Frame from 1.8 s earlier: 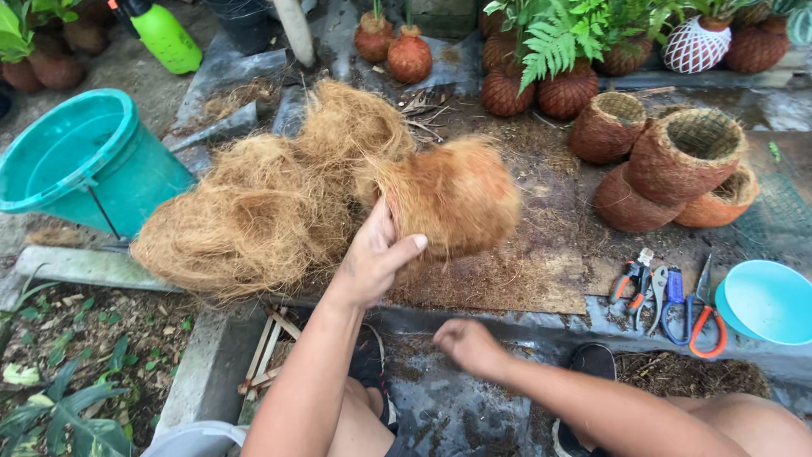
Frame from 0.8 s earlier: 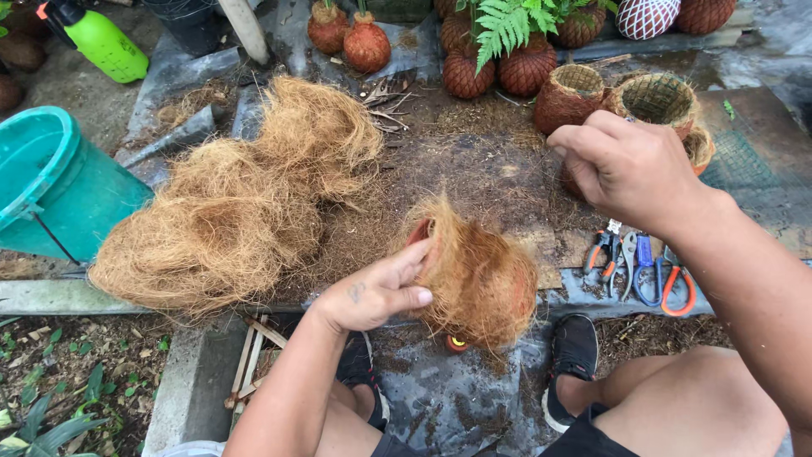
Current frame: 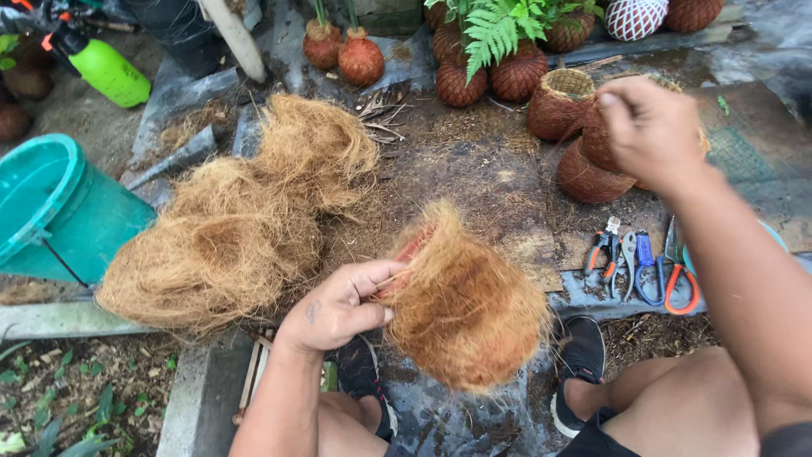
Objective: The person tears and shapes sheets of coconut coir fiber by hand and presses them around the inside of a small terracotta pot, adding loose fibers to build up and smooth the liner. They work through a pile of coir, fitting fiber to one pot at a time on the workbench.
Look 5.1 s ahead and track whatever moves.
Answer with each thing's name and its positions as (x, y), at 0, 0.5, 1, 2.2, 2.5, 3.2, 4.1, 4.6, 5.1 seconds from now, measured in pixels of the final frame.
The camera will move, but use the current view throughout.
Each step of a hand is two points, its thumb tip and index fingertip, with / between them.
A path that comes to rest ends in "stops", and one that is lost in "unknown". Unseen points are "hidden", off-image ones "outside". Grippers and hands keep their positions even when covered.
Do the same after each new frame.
coir-wrapped terracotta pot: (463, 305) (483, 285) (390, 219) (448, 276) (445, 288) (334, 236) (239, 170) (295, 181) (339, 190)
left hand: (385, 317)/(420, 271) (397, 292)/(425, 240) (377, 234)/(364, 196) (417, 287)/(436, 251) (399, 297)/(423, 268) (304, 256)/(311, 225) (262, 198)/(251, 160) unknown
right hand: (608, 98)/(603, 97) (467, 208)/(460, 212) (425, 312)/(419, 312) (549, 152)/(539, 144) (578, 129)/(578, 126) (536, 193)/(530, 200) (528, 209)/(524, 215) unknown

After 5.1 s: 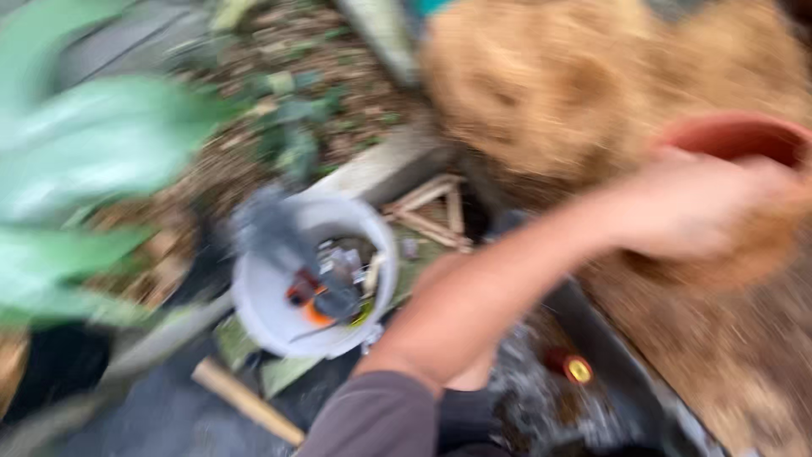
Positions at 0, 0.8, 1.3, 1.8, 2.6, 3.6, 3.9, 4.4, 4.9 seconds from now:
coir-wrapped terracotta pot: (726, 197) outside (737, 314) (734, 429) (760, 266) outside outside outside outside
left hand: (724, 217)/(780, 186) (732, 385)/(763, 375) (720, 299)/(722, 261) (712, 394)/(732, 379) (716, 226)/(700, 203) (756, 186)/(768, 175) outside (802, 224)/outside outside
right hand: (778, 381)/(767, 384) outside (630, 430)/(627, 415) outside (699, 407)/(693, 403) (689, 396)/(681, 382) outside outside outside

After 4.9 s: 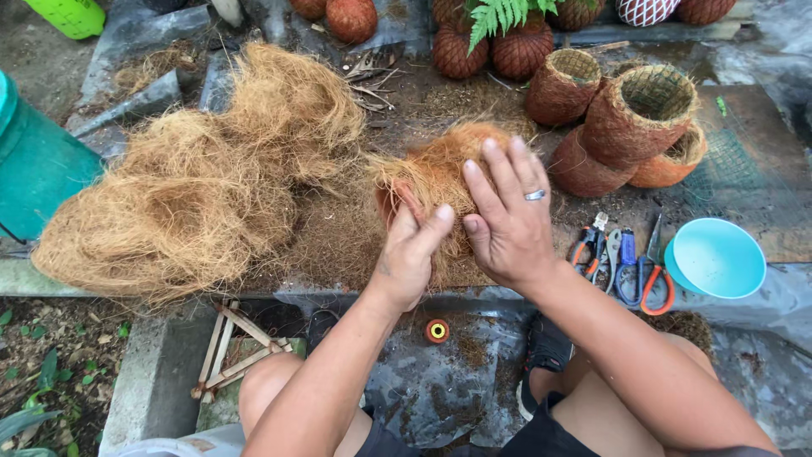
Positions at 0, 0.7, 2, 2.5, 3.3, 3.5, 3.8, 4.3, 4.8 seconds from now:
coir-wrapped terracotta pot: (450, 184) (449, 187) (448, 196) (455, 191) (479, 224) (490, 216) (485, 232) (496, 204) (483, 226)
left hand: (444, 210)/(449, 173) (450, 191)/(463, 175) (444, 215)/(438, 188) (447, 246)/(450, 209) (467, 273)/(470, 225) (404, 208)/(404, 172) (421, 212)/(411, 166) (373, 170)/(430, 171) (454, 217)/(463, 204)
right hand: (464, 214)/(468, 163) (445, 231)/(448, 180) (447, 232)/(481, 170) (539, 161)/(527, 118) (533, 177)/(497, 159) (547, 167)/(515, 142) (530, 188)/(499, 160) (554, 171)/(542, 130) (512, 222)/(500, 159)

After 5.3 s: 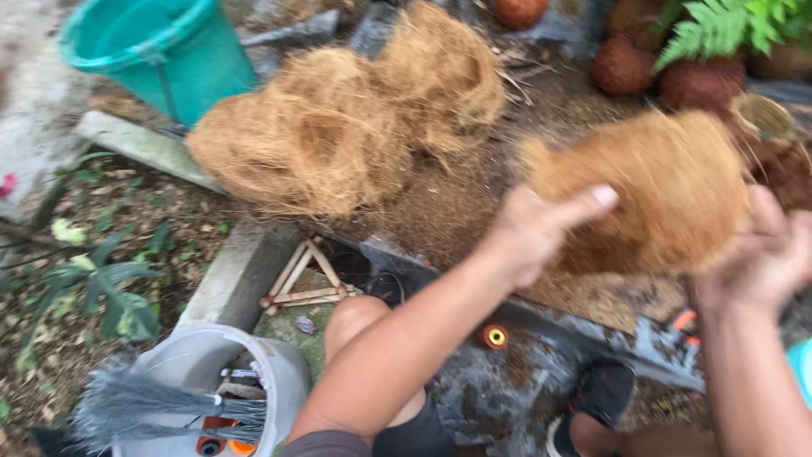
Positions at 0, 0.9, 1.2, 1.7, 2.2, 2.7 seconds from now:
coir-wrapped terracotta pot: (638, 194) (525, 145) (504, 135) (553, 176) (631, 271) (588, 204)
left hand: (611, 196)/(610, 179) (471, 130)/(480, 117) (454, 126)/(444, 127) (560, 216)/(542, 164) (573, 260)/(588, 227) (546, 225)/(555, 185)
right hand: (803, 202)/(738, 170) (538, 273)/(526, 271) (523, 284)/(512, 279) (570, 324)/(567, 310) (672, 223)/(652, 217) (582, 321)/(584, 308)

